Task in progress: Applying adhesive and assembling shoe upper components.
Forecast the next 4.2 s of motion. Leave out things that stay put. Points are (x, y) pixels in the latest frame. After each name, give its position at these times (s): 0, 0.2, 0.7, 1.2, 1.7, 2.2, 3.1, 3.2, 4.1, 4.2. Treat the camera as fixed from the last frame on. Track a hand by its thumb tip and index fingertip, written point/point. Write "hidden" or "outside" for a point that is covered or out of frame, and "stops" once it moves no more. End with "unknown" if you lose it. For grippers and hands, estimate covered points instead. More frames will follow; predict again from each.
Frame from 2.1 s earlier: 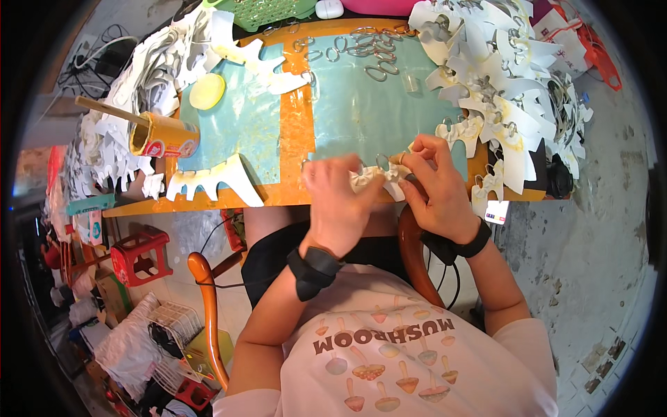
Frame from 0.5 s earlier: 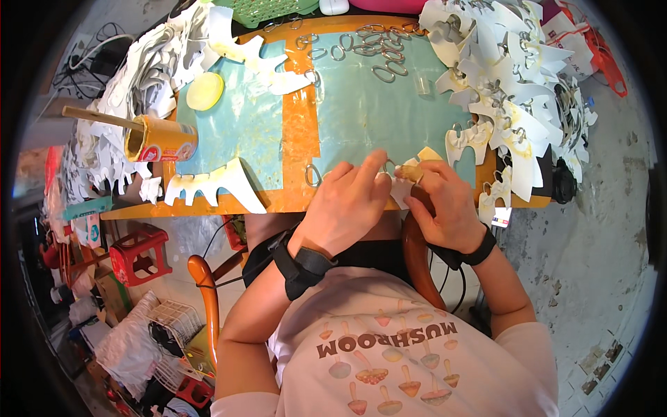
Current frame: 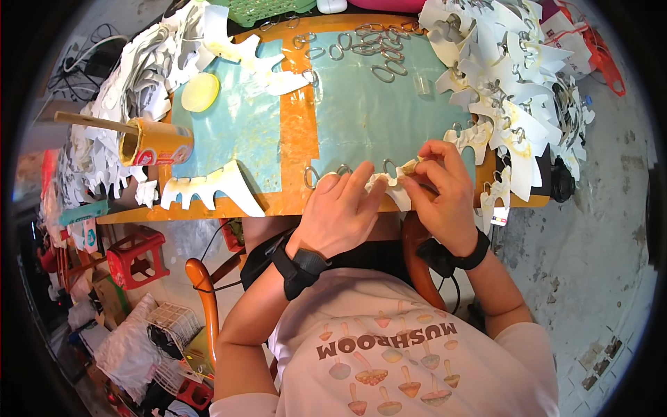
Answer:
white shoe upper piece with metal rings: (388, 182) (388, 182) (391, 183) (394, 182) (396, 182) (398, 182) (398, 183) (396, 182) (383, 183) (375, 177)
left hand: (364, 204)/(382, 181) (368, 203)/(379, 181) (369, 209)/(378, 186) (371, 204)/(382, 182) (373, 209)/(394, 182) (371, 211)/(392, 187) (376, 215)/(395, 186) (380, 214)/(399, 183) (366, 202)/(391, 191) (362, 202)/(383, 191)
right hand: (407, 181)/(418, 176) (405, 182)/(417, 178) (409, 182)/(415, 172) (410, 174)/(418, 148) (415, 170)/(423, 144) (417, 175)/(413, 149) (423, 182)/(418, 165) (421, 182)/(415, 164) (399, 174)/(389, 153) (390, 179)/(382, 160)

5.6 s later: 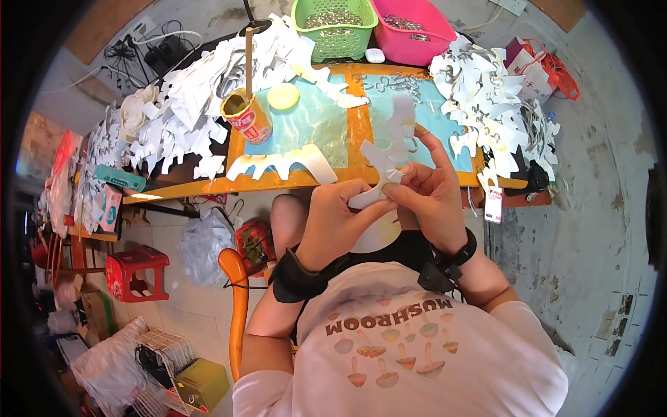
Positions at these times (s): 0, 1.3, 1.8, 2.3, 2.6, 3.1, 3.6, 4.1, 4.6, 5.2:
white shoe upper piece with metal rings: (388, 172) (358, 196) (353, 200) (362, 202) (368, 200) (360, 210) (363, 207) (374, 209) (361, 205) (353, 197)
left hand: (390, 205)/(374, 201) (360, 220)/(341, 199) (353, 212)/(359, 203) (353, 206)/(360, 205) (312, 204)/(302, 182) (358, 217)/(360, 206) (350, 215)/(348, 199) (357, 218)/(360, 215) (357, 220)/(356, 221) (346, 206)/(351, 207)
right hand: (390, 190)/(409, 129) (369, 191)/(365, 185) (365, 209)/(365, 202) (380, 202)/(365, 206) (382, 204)/(374, 203) (383, 212)/(372, 209) (378, 217)/(381, 216) (378, 229)/(383, 224) (379, 223)/(372, 203) (369, 208)/(378, 202)

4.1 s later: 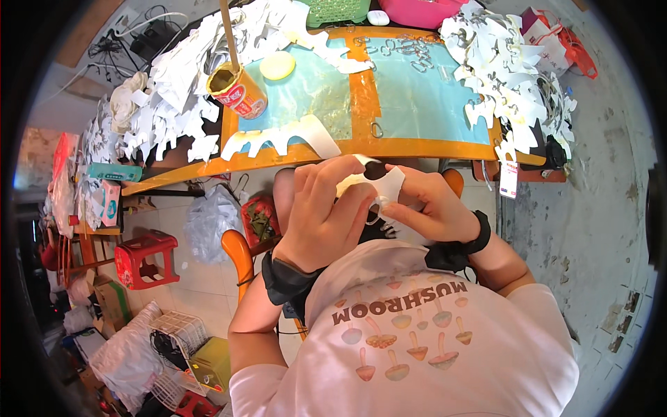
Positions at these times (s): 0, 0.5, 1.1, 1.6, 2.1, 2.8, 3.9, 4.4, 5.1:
white shoe upper piece with metal rings: (381, 188) (367, 182) (357, 174) (348, 167) (344, 171) (354, 172) (328, 154) (321, 149) (322, 148)
left hand: (362, 198)/(365, 195) (362, 200)/(362, 200) (350, 185)/(355, 186) (338, 169)/(342, 162) (344, 175)/(346, 168) (348, 169)/(353, 171) (324, 152)/(320, 149) (312, 151)/(311, 145) (314, 148)/(316, 144)
right hand: (387, 210)/(393, 204) (388, 201)/(380, 179) (375, 186)/(386, 180) (371, 183)/(373, 171) (365, 190)/(370, 182) (376, 168)/(377, 165) (334, 160)/(343, 159) (339, 146)/(357, 116) (333, 155)/(331, 134)

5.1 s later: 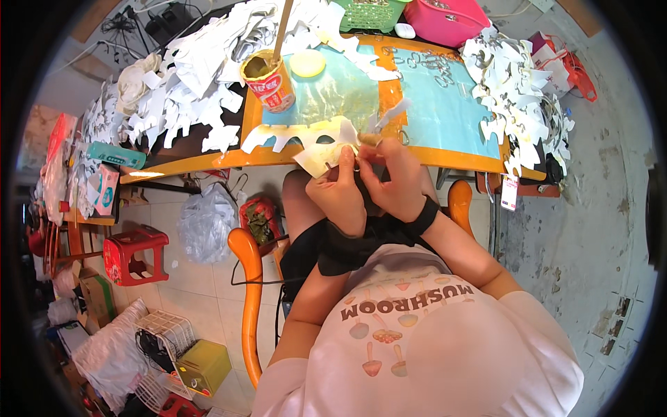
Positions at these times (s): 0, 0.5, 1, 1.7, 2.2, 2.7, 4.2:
white shoe upper piece with metal rings: (354, 149) (360, 146) (367, 148) (373, 153) (367, 154) stops
left hand: (345, 149)/(346, 145) (354, 150)/(351, 143) (364, 156)/(360, 146) (373, 161)/(373, 152) (358, 156)/(362, 154) (357, 157)/(352, 150) (368, 162)/(362, 151)
right hand: (365, 157)/(369, 136) (391, 147)/(398, 124) (379, 161)/(385, 140) (388, 156)/(401, 121) (383, 160)/(389, 147) (375, 162)/(384, 152) (381, 159)/(393, 125)

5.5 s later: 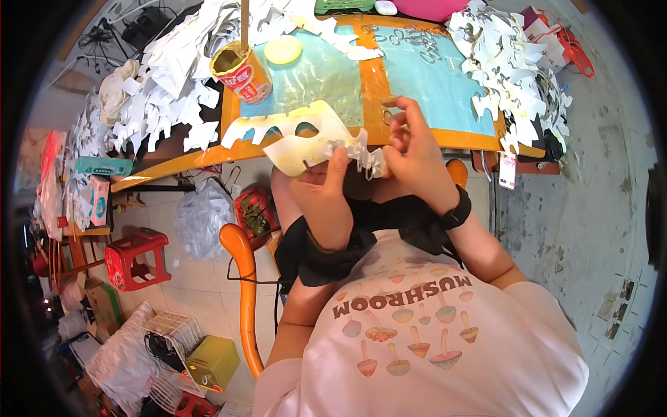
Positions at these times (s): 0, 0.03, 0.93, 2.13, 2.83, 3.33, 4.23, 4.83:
white shoe upper piece with metal rings: (352, 151) (352, 149) (356, 144) (364, 151) (368, 150) (373, 155) (396, 145) (413, 148)
left hand: (348, 152)/(337, 134) (346, 151)/(334, 133) (363, 157)/(342, 131) (363, 157)/(358, 142) (362, 155)/(366, 150) (362, 157)/(368, 144) (389, 154)/(384, 147) (399, 154)/(394, 157)
right hand: (377, 148)/(387, 108) (378, 147)/(390, 105) (372, 148)/(375, 96) (378, 149)/(397, 88) (384, 151)/(406, 83) (391, 149)/(398, 91) (408, 135)/(428, 77) (412, 118)/(438, 70)

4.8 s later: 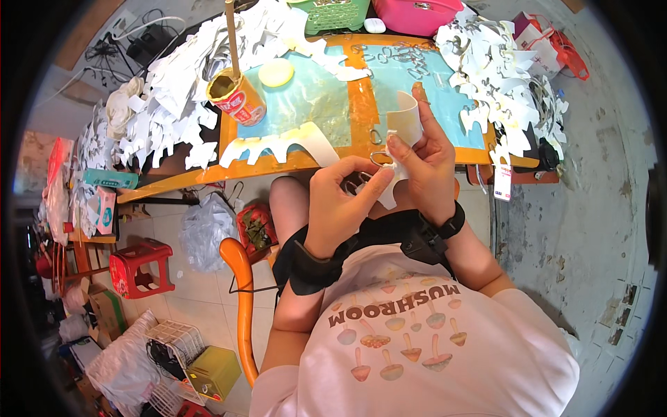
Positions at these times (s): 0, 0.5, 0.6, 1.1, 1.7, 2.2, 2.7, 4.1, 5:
white shoe upper piece with metal rings: (394, 167) (388, 168) (389, 169) (398, 147) (390, 154) (389, 145) (377, 160) (373, 157) (391, 139)
left hand: (380, 173)/(377, 176) (375, 170)/(377, 177) (374, 167)/(377, 174) (400, 168)/(405, 171) (390, 152)/(393, 155) (395, 160)/(387, 145) (385, 185)/(376, 149) (370, 151)/(366, 159) (395, 164)/(387, 162)
right hand: (391, 138)/(418, 88) (400, 152)/(420, 98) (398, 153)/(420, 99) (419, 133)/(468, 95) (422, 144)/(441, 96) (418, 140)/(455, 96) (415, 146)/(412, 109) (447, 153)/(432, 104) (433, 138)/(442, 93)

